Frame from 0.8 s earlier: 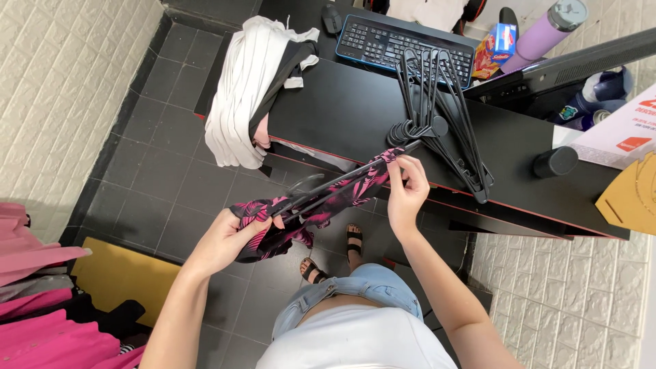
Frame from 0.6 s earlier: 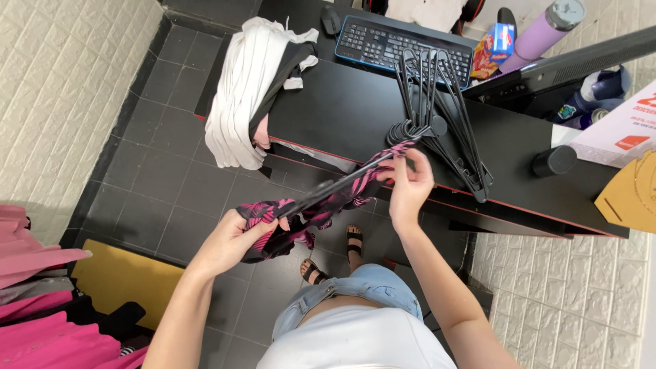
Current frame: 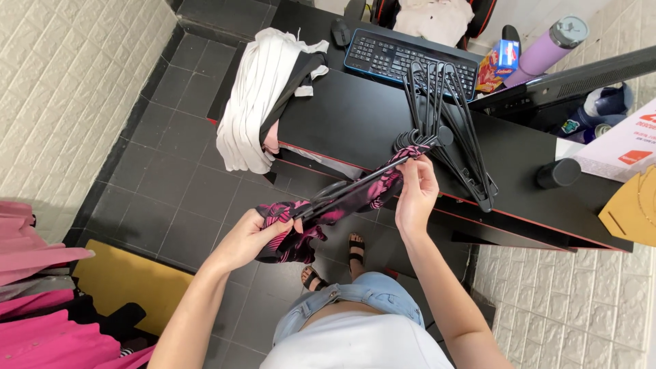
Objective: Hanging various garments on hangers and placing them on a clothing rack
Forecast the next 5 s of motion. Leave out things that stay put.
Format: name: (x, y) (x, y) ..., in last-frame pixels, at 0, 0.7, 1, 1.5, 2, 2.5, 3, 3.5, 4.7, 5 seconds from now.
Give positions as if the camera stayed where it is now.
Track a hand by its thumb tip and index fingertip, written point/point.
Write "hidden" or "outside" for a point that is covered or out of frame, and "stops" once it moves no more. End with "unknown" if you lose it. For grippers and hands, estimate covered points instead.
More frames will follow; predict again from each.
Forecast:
pink and black patterned top: (333, 208) (331, 211) (333, 212) (332, 215) (337, 214) (337, 207) (324, 204) (325, 204) (325, 192) (325, 195)
black plastic hanger: (336, 191) (336, 192) (338, 193) (339, 192) (355, 188) (361, 172) (353, 166) (353, 159) (315, 144) (301, 148)
left hand: (293, 222)/(296, 236) (292, 224)/(296, 235) (292, 225)/(298, 234) (290, 218)/(289, 234) (295, 203)/(285, 212) (267, 196)/(249, 205) (275, 204)/(264, 203) (272, 189)/(261, 193) (238, 194)/(237, 188) (219, 203)/(221, 197)
right hand: (410, 163)/(405, 165) (407, 167)/(408, 166) (405, 173)/(411, 174) (390, 189)/(401, 183) (367, 187)/(368, 185) (380, 168)/(388, 175) (372, 160)/(386, 168) (377, 153)/(390, 162) (399, 115)/(385, 112) (406, 121)/(399, 111)

